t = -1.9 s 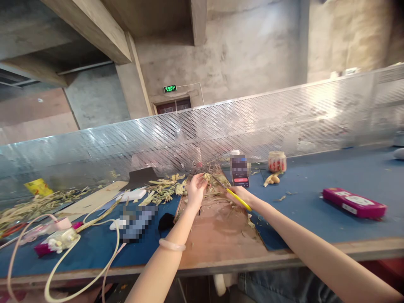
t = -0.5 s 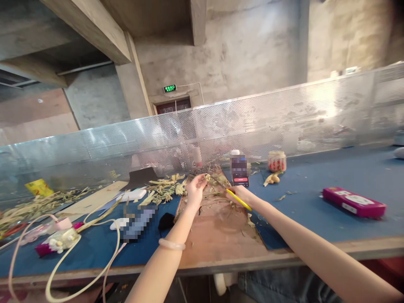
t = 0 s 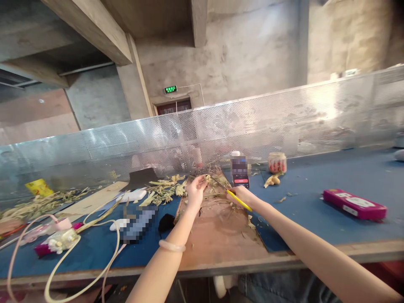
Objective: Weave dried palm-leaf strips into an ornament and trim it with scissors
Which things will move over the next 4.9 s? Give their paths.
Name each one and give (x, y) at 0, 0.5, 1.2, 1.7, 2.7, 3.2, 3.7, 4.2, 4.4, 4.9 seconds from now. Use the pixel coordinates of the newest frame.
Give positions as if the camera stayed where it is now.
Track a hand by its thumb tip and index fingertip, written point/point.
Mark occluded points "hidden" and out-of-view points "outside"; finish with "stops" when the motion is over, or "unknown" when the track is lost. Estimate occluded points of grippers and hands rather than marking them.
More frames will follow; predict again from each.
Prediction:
woven palm-leaf ornament: (207, 178) (207, 178) (209, 179) (210, 181) (208, 188) stops
right hand: (228, 195)/(233, 202) (228, 193)/(231, 198) (229, 191)/(233, 193) (228, 192)/(233, 193) (232, 192)/(234, 184) stops

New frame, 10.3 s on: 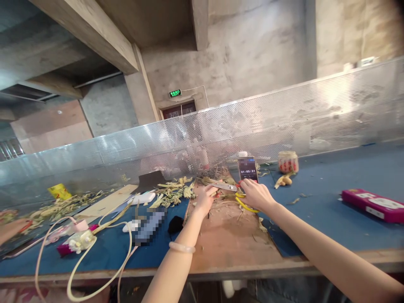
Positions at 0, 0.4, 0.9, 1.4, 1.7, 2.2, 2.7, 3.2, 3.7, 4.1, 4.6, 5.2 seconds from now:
woven palm-leaf ornament: (217, 193) (217, 193) (217, 193) (217, 193) (217, 193) (214, 188) (213, 184) (215, 182) (221, 184) (211, 180) (206, 179) (206, 180)
left hand: (218, 188)/(222, 182) (219, 188)/(222, 182) (219, 189)/(222, 182) (219, 190)/(222, 183) (220, 189)/(222, 183) (217, 186)/(217, 181) (215, 186)/(212, 177) (213, 184)/(212, 177) (219, 187)/(222, 183) (212, 182)/(212, 180) (208, 180)/(205, 178) (207, 181)/(206, 178)
right hand: (239, 194)/(241, 188) (238, 196)/(240, 188) (238, 195)/(241, 188) (238, 196)/(241, 190) (238, 195)/(241, 189) (238, 193)/(243, 188) (238, 192)/(242, 188) (240, 188)/(246, 187) (239, 190)/(244, 189) (240, 189)/(245, 188) (238, 195)/(242, 190) (237, 200)/(242, 198)

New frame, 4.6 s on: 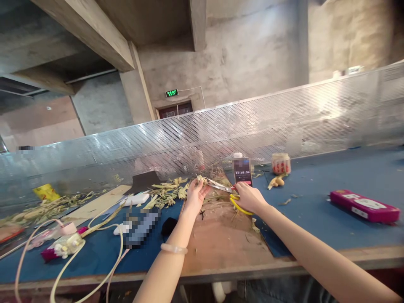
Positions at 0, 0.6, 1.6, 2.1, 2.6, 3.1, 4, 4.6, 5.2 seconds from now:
woven palm-leaf ornament: (201, 180) (200, 182) (207, 182) (209, 183) (217, 180) (213, 178) (214, 179) stops
left hand: (203, 181)/(200, 179) (202, 182)/(201, 180) (210, 186)/(209, 183) (211, 186)/(209, 183) (213, 190)/(213, 188) (210, 187)/(211, 189) (211, 188)/(211, 190) (212, 190)/(213, 192) (212, 191)/(213, 193)
right hand: (232, 197)/(236, 192) (231, 201)/(236, 200) (233, 202)/(236, 199) (232, 202)/(236, 199) (232, 199)/(237, 198) stops

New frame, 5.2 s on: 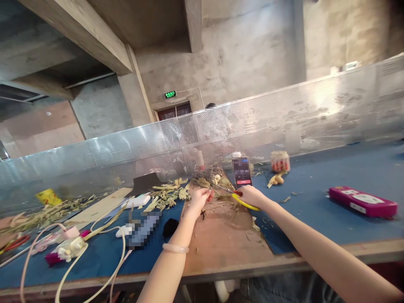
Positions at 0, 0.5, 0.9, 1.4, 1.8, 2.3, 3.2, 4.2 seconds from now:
woven palm-leaf ornament: (216, 180) (213, 178) (216, 180) (217, 181) (216, 180) (202, 179) (200, 178) (198, 178)
left hand: (212, 191)/(213, 193) (211, 189)/(212, 190) (213, 190)/(214, 192) (213, 192)/(214, 193) (213, 190)/(214, 192) (209, 188)/(209, 188) (208, 187)/(208, 185) (207, 186)/(207, 186)
right hand: (234, 197)/(239, 199) (232, 200)/(238, 201) (232, 200)/(238, 201) (233, 199)/(239, 201) (233, 199)/(238, 200) (233, 198)/(240, 199) (230, 198)/(235, 194) (232, 197)/(235, 191)

